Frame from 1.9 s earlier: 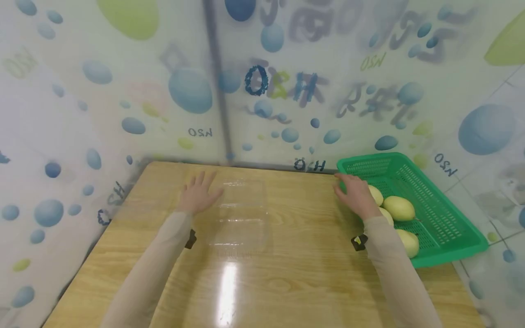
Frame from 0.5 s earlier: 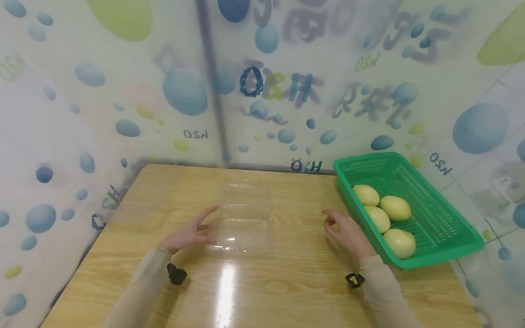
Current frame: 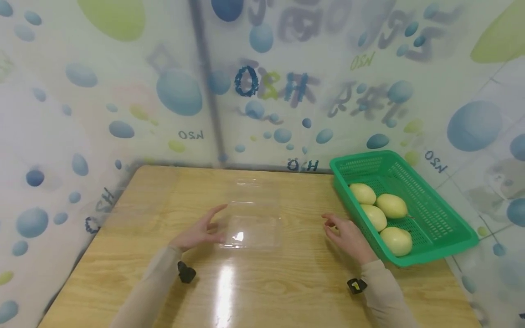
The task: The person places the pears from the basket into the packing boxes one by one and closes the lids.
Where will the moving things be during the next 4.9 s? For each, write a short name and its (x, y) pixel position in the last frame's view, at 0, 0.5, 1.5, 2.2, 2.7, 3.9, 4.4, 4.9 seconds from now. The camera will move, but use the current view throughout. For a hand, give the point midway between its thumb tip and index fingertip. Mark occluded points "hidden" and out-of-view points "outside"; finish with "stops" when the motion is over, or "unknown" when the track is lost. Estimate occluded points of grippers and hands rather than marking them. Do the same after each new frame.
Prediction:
clear plastic clamshell box: (253, 214) (269, 213) (279, 211) stops
left hand: (221, 222) (237, 220) (251, 217) stops
right hand: (319, 222) (323, 215) (350, 200) (364, 197) (372, 202) (386, 201) (385, 204) (390, 205)

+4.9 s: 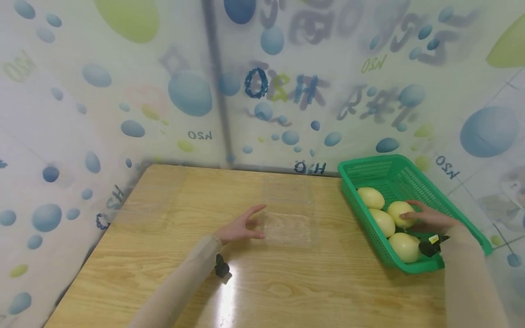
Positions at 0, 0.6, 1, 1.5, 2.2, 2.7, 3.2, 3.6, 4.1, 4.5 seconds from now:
yellow pear: (401, 214) (405, 213) (403, 209) (392, 203) (374, 200) (357, 204) (327, 218) (308, 217) (286, 215) (278, 212)
right hand: (400, 210) (404, 209) (400, 204) (389, 199) (371, 197) (354, 200) (324, 213) (304, 213) (284, 210) (275, 208)

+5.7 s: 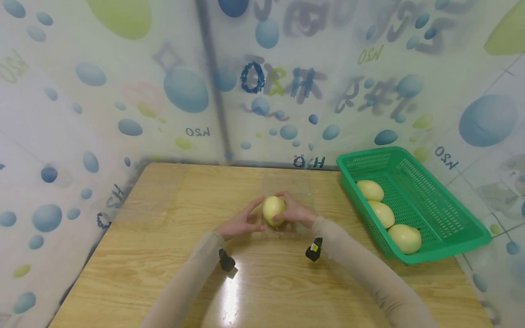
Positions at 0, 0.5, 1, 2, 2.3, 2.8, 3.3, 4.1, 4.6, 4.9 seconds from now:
right hand: (269, 207) (276, 206) (285, 209) (308, 216) (318, 209) (343, 197) (360, 192) (370, 204) (369, 210) (368, 210)

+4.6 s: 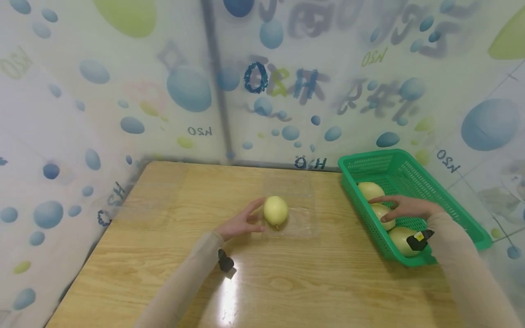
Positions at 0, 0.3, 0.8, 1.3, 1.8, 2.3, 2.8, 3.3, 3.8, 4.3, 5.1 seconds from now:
yellow pear: (381, 216) (382, 216) (381, 215) (381, 214) (382, 211) (385, 206) (388, 203) (388, 198) (383, 198) (374, 196) (363, 195)
right hand: (371, 211) (369, 211) (369, 211) (369, 212) (374, 206) (381, 200) (385, 196) (384, 193) (381, 191) (372, 189) (361, 189)

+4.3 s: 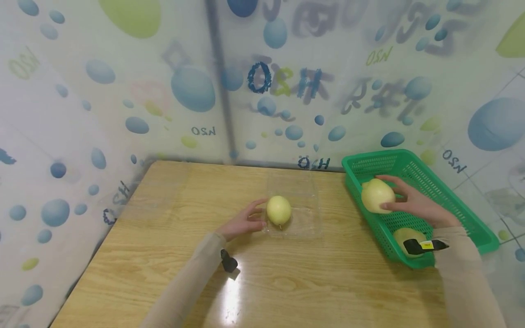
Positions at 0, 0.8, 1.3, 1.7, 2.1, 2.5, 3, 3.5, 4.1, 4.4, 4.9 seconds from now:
yellow pear: (378, 197) (367, 195) (359, 198) (348, 201) (338, 206) (329, 209) (321, 211) (318, 208) (307, 213) (304, 215) (302, 219)
right hand: (376, 189) (365, 189) (357, 192) (346, 195) (336, 200) (325, 203) (318, 204) (314, 201) (301, 207) (298, 209) (294, 213)

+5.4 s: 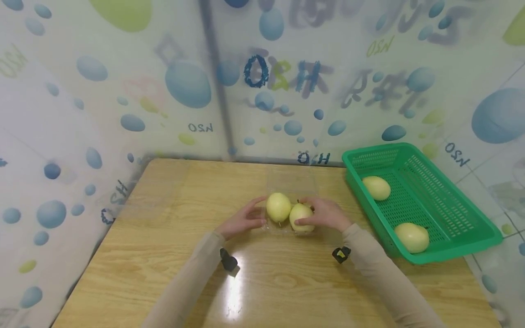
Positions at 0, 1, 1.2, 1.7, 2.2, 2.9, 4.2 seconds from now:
left hand: (262, 210) (261, 210) (261, 210) (261, 210) (262, 210) (262, 209) (259, 188)
right hand: (293, 212) (299, 212) (301, 212) (306, 210) (312, 204) (317, 196) (315, 189)

